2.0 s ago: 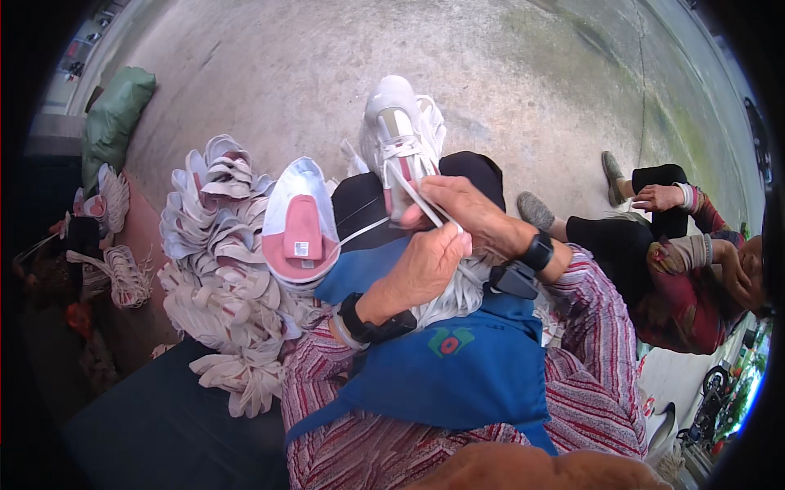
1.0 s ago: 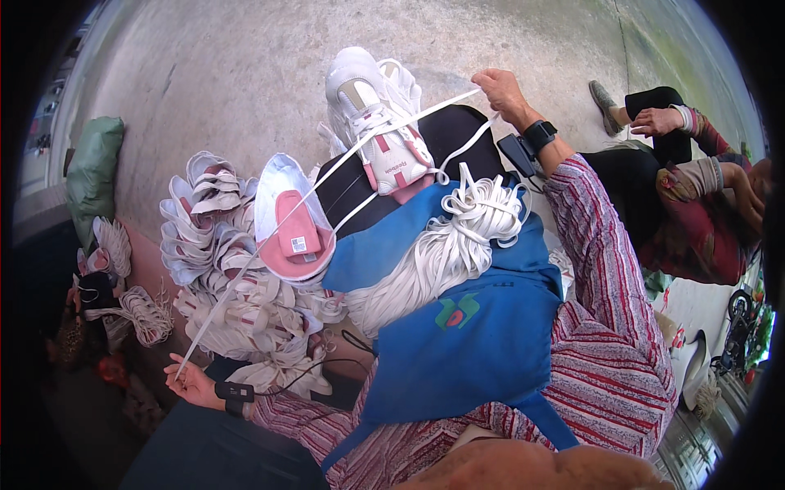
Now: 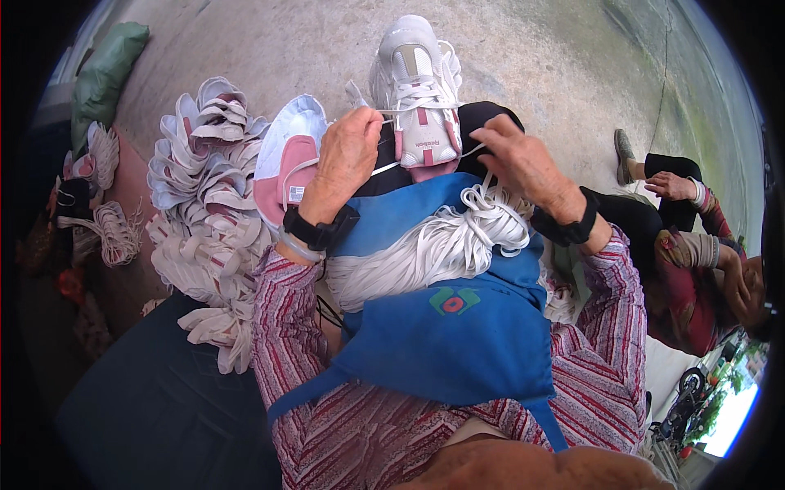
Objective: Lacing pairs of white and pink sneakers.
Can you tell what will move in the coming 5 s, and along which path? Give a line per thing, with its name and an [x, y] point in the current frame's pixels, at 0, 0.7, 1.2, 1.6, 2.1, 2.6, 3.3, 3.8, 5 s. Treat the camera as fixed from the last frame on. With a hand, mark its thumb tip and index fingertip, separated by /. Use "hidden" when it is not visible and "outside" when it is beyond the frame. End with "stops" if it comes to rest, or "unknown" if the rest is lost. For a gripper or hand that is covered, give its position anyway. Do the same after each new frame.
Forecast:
white shoelace: [421, 105] [419, 107] [420, 103] [417, 100] [413, 102] [413, 104] [413, 88] [419, 89] [426, 104]
left hand: [380, 120]/[377, 119] [381, 107]/[382, 111] [388, 110]/[384, 112] [391, 120]/[380, 108] [388, 130]/[383, 110] [393, 128]/[383, 109] [392, 121]/[388, 105] [402, 112]/[405, 105] [515, 267]/[510, 265]
right hand: [489, 153]/[487, 144] [481, 153]/[480, 148] [461, 96]/[457, 92] [457, 99]/[453, 92] [447, 110]/[452, 97] [453, 120]/[447, 104] [429, 123]/[434, 105] [441, 124]/[441, 129] [468, 168]/[447, 195]

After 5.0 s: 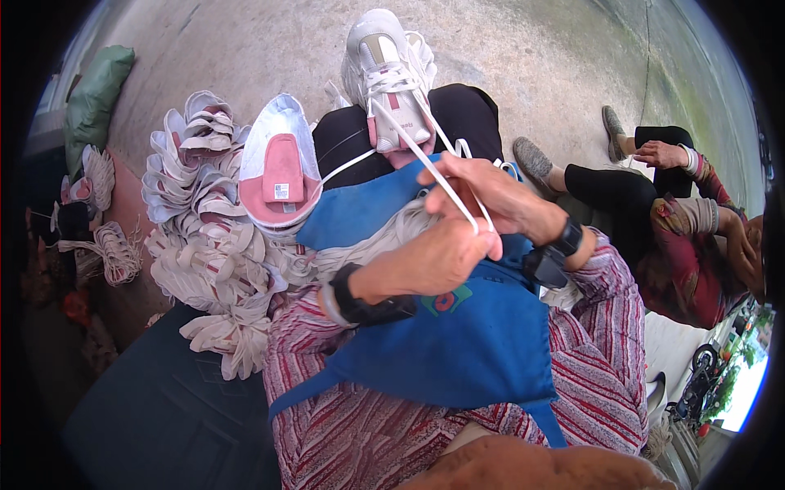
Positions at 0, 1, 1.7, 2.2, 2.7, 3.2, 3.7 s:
left hand: [500, 248]/[497, 248] [373, 96]/[374, 88] [400, 126]/[407, 143] [479, 172]/[480, 199] [229, 210]/[245, 205] [137, 296]/[139, 296] [135, 260]/[137, 240]
right hand: [444, 151]/[426, 181] [430, 143]/[422, 195] [392, 258]/[403, 250] [435, 117]/[411, 137] [482, 100]/[483, 119] [512, 64]/[511, 73] [508, 84]/[499, 77]

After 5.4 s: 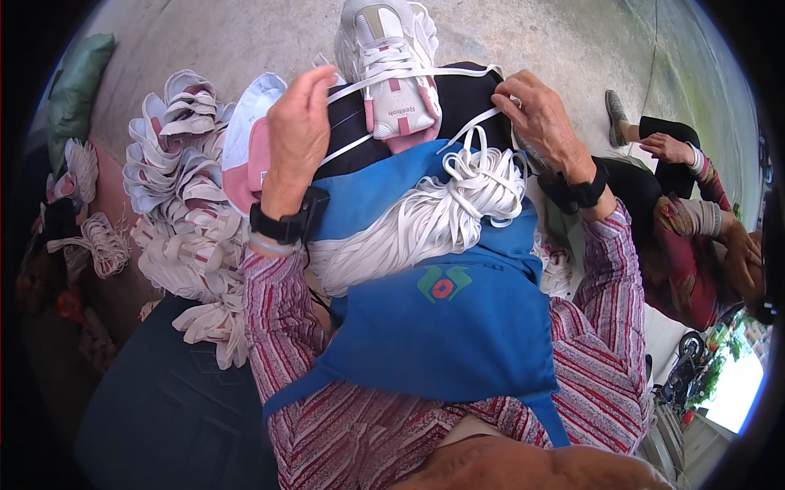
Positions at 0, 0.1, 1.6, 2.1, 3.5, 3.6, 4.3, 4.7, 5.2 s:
left hand: [328, 78]/[331, 74] [321, 87]/[325, 80] [357, 87]/[357, 85] [359, 87]/[353, 89] [368, 91]/[370, 82] [369, 91]/[370, 82] [396, 134]/[401, 128] [393, 130]/[393, 119] [373, 108]/[368, 103]
right hand: [499, 99]/[499, 94] [498, 102]/[496, 93] [437, 75]/[436, 68] [424, 66]/[418, 56] [411, 95]/[417, 83] [410, 96]/[412, 86] [419, 141]/[421, 134] [407, 131]/[403, 119] [413, 96]/[410, 87]

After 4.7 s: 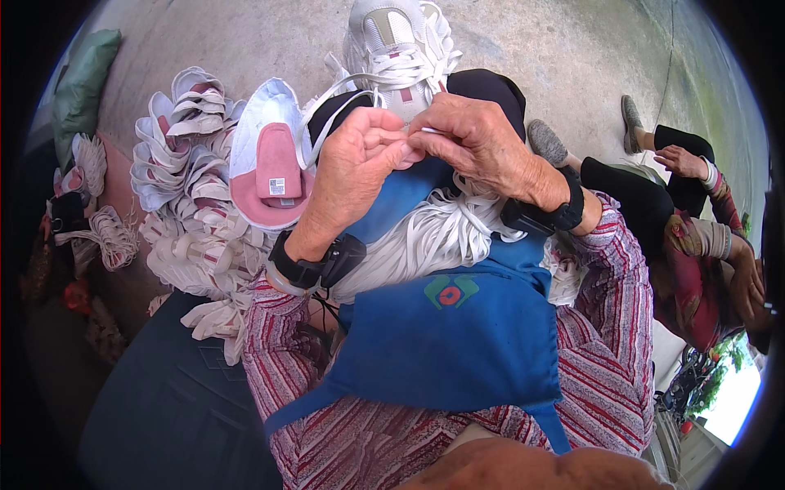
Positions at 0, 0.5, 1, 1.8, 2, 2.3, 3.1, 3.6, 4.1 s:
left hand: [406, 139]/[406, 126] [385, 114]/[380, 109] [373, 109]/[374, 106] [390, 110]/[388, 105] [393, 109]/[387, 102] [388, 112]/[380, 96] [575, 215]/[581, 201] [444, 184]/[454, 186] [398, 143]/[406, 154]
right hand: [420, 141]/[417, 128] [427, 103]/[423, 93] [421, 101]/[412, 87] [424, 112]/[418, 96] [428, 120]/[422, 99] [424, 125]/[417, 107] [518, 59]/[513, 72] [460, 98]/[446, 90] [437, 97]/[434, 90]

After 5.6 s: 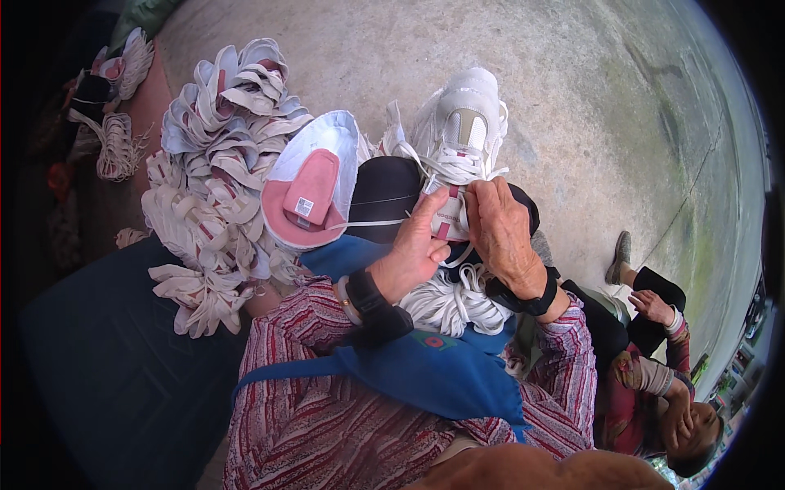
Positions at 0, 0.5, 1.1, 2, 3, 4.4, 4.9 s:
white and pink sneaker upper: [461, 153] [461, 154] [467, 151] [477, 171] [466, 176] [464, 154] [460, 158]
white shoelace: [457, 169] [455, 170] [451, 167] [475, 183] [457, 195] [461, 168] [457, 172]
left hand: [442, 187]/[447, 193] [441, 193]/[446, 196] [453, 212]/[452, 206] [377, 211]/[385, 217] [255, 123]/[245, 141] [446, 172]/[444, 161] [441, 162]/[440, 170]
right hand: [471, 200]/[474, 191] [467, 199]/[465, 190] [463, 208]/[460, 188] [447, 249]/[442, 242] [503, 268]/[497, 262] [477, 182]/[480, 173] [483, 172]/[489, 177]

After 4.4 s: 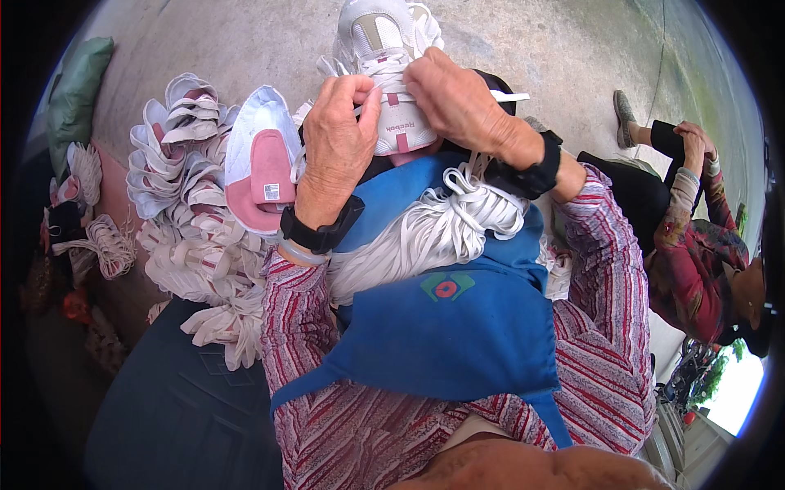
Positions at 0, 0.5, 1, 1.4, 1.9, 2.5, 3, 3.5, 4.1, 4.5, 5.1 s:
white and pink sneaker upper: [385, 69] [385, 75] [382, 78] [388, 76] [386, 76] [390, 85] [394, 84] [390, 76] stops
white shoelace: [390, 83] [389, 89] [386, 92] stops
left hand: [376, 94]/[368, 85] [366, 88]/[370, 96] [366, 88]/[364, 103] [362, 104]/[353, 102] [323, 111]/[316, 108] [327, 59]/[317, 68] [320, 124]/[314, 121] [279, 155]/[273, 130] [353, 158]/[354, 152] [341, 145]/[337, 141] [345, 120]/[342, 115]
right hand: [413, 88]/[414, 78] [416, 76]/[428, 79] [432, 103]/[438, 99] [471, 100]/[473, 101] [484, 105]/[477, 94] [419, 95]/[425, 89] [445, 111]/[427, 98] [480, 91]/[474, 78] [422, 96]/[420, 85] [454, 115]/[466, 112] [471, 130]/[464, 123]

